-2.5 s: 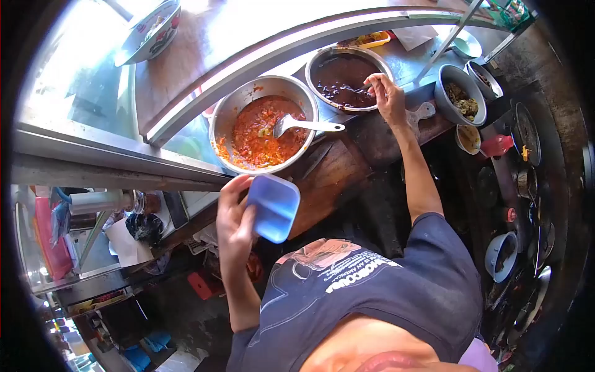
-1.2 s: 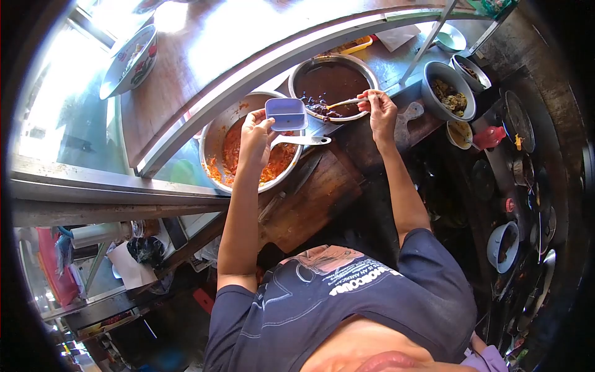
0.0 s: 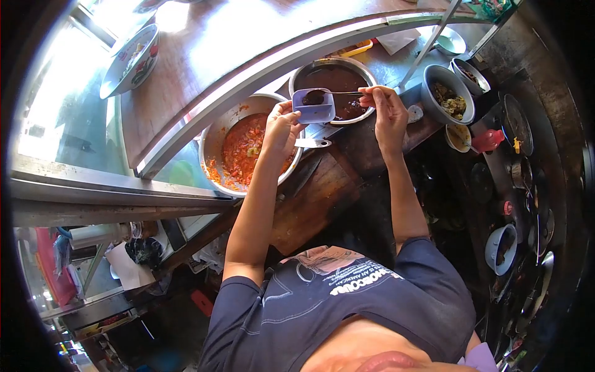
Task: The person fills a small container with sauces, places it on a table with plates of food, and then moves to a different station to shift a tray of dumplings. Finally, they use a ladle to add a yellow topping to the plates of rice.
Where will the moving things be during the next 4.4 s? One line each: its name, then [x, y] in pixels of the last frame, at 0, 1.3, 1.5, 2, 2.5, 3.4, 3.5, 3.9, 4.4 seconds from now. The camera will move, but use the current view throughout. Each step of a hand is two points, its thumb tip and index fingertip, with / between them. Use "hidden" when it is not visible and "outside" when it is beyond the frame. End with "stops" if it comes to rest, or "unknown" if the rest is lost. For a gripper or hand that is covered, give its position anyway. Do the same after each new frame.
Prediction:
blue two-compartment sauce dish: [313, 106] [242, 228] [239, 227] [235, 223] [237, 210] [247, 200] [248, 199] [239, 211] [224, 265]
metal spoon with chili sauce: hidden [259, 181] [257, 181] [257, 181] [268, 169] [258, 204] [256, 207] [248, 183] [246, 189]
left hand: [298, 113]/[296, 102] [229, 236]/[225, 222] [227, 235]/[223, 221] [223, 233]/[218, 220] [225, 221]/[220, 210] unknown
right hand: [378, 91]/[370, 90] [279, 169]/[275, 167] [286, 167]/[279, 166] [286, 164]/[279, 166] [311, 151]/[302, 151] [293, 192]/[286, 190] [291, 191]/[283, 190] [287, 172]/[280, 169] [262, 203]/[253, 194]

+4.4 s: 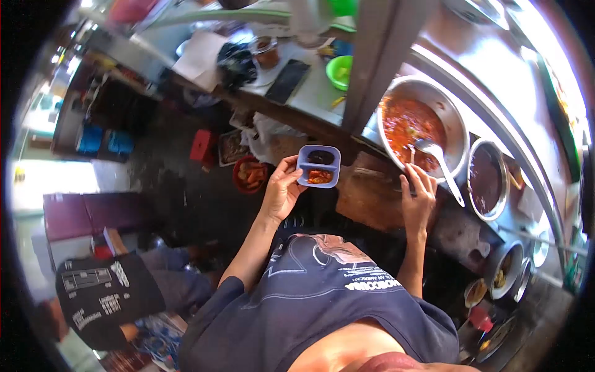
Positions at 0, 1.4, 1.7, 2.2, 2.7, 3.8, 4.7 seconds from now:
blue two-compartment sauce dish: [319, 166] [116, 200] [100, 185] [90, 154] [89, 113] [105, 81] [102, 82]
left hand: [300, 169]/[301, 158] [117, 208]/[117, 209] [101, 192]/[101, 194] [90, 160]/[90, 161] [88, 117]/[88, 119] [107, 83]/[106, 84] [97, 109]/[98, 108]
right hand: [406, 178]/[411, 166] [126, 162]/[125, 162] [109, 151]/[109, 150] [107, 134]/[107, 134] [108, 115]/[109, 115] [106, 90]/[107, 90] [95, 99]/[97, 98]

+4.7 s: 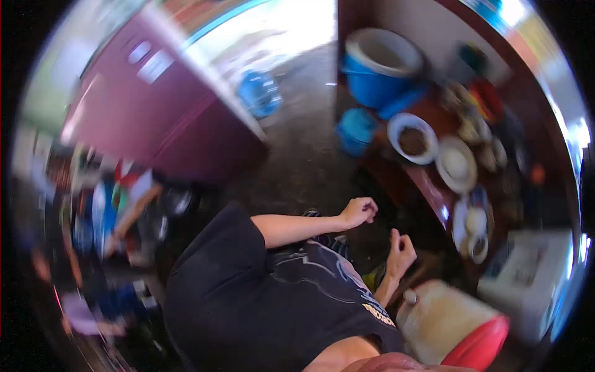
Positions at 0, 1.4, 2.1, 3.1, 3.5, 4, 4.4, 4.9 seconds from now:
short metal soup spoon: hidden hidden hidden [178, 190] [304, 164] [479, 254] [474, 254] [469, 252]
left hand: [372, 210]/[376, 210] [226, 287]/[226, 284] [194, 270]/[195, 268] [207, 262]/[210, 262] [208, 217]/[211, 218] [272, 172]/[274, 174] [295, 171]/[295, 175] [334, 167]/[337, 172]
right hand: [397, 232]/[396, 241] [118, 170]/[120, 169] [116, 167]/[118, 165] [179, 177]/[179, 179] [314, 174]/[312, 172] [480, 265]/[481, 265] [475, 260]/[475, 260] [455, 228]/[444, 232]

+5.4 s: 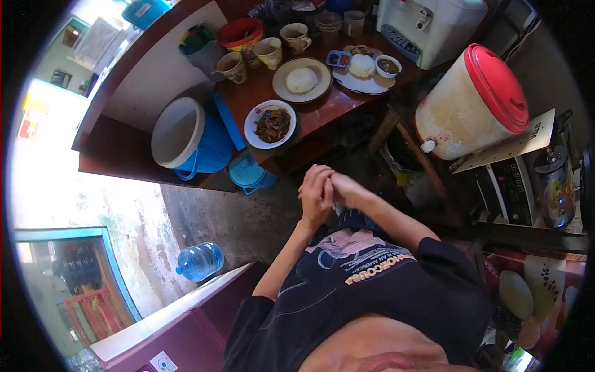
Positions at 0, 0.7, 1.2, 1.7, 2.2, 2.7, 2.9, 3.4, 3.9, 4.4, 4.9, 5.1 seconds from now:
left hand: [327, 179]/[330, 171] [261, 153]/[255, 144] [256, 155]/[251, 148] [304, 176]/[308, 173] [373, 265]/[382, 253] [419, 258]/[408, 260] [442, 310]/[436, 318] outside outside outside outside outside
right hand: [318, 176]/[309, 183] [314, 92]/[315, 93] [311, 93]/[310, 96] [339, 161]/[342, 177] [363, 249]/[347, 245] [436, 288]/[432, 277] [438, 310]/[445, 305] [408, 359]/[404, 354] [388, 355]/[385, 346] [389, 356]/[389, 352] [400, 361]/[398, 358] [416, 366]/[413, 363]

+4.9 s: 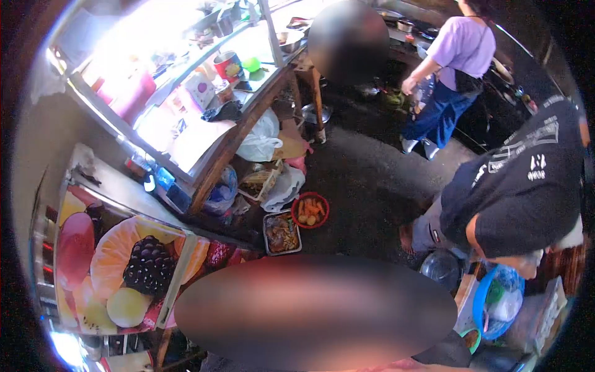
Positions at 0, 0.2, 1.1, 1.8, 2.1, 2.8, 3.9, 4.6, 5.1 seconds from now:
left hand: [313, 337]/[339, 322] [328, 317]/[346, 302] [261, 298]/[303, 266] [252, 297]/[289, 264] [267, 303]/[297, 262] [265, 305]/[294, 266] [242, 285]/[272, 269] [237, 282]/[268, 264] [239, 288]/[277, 267]
right hand: [380, 282]/[373, 294] [382, 241]/[377, 254] [370, 229]/[369, 243] [355, 225]/[354, 238] [358, 232]/[358, 244] [356, 234]/[357, 244] [360, 229]/[353, 240] [360, 233]/[352, 244] [358, 238]/[351, 249]

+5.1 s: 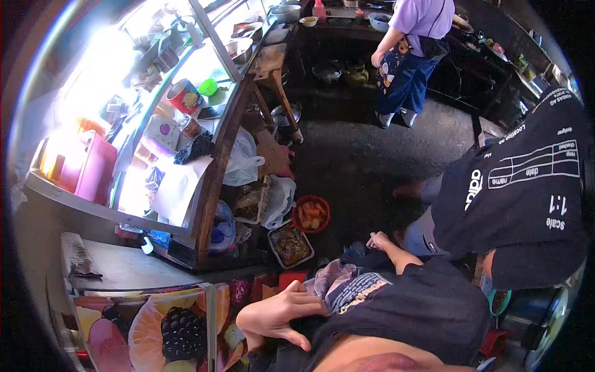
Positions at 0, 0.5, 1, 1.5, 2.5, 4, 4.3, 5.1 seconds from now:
left hand: [306, 355]/[328, 316] [303, 341]/[329, 344] [263, 303]/[272, 294] [261, 359]/[286, 362] [296, 312]/[296, 311] outside outside outside
right hand: [372, 232]/[369, 245] [368, 227]/[367, 240] [366, 223]/[366, 237] [368, 232]/[369, 242] [363, 236]/[367, 244] [312, 364]/[321, 362] outside unknown

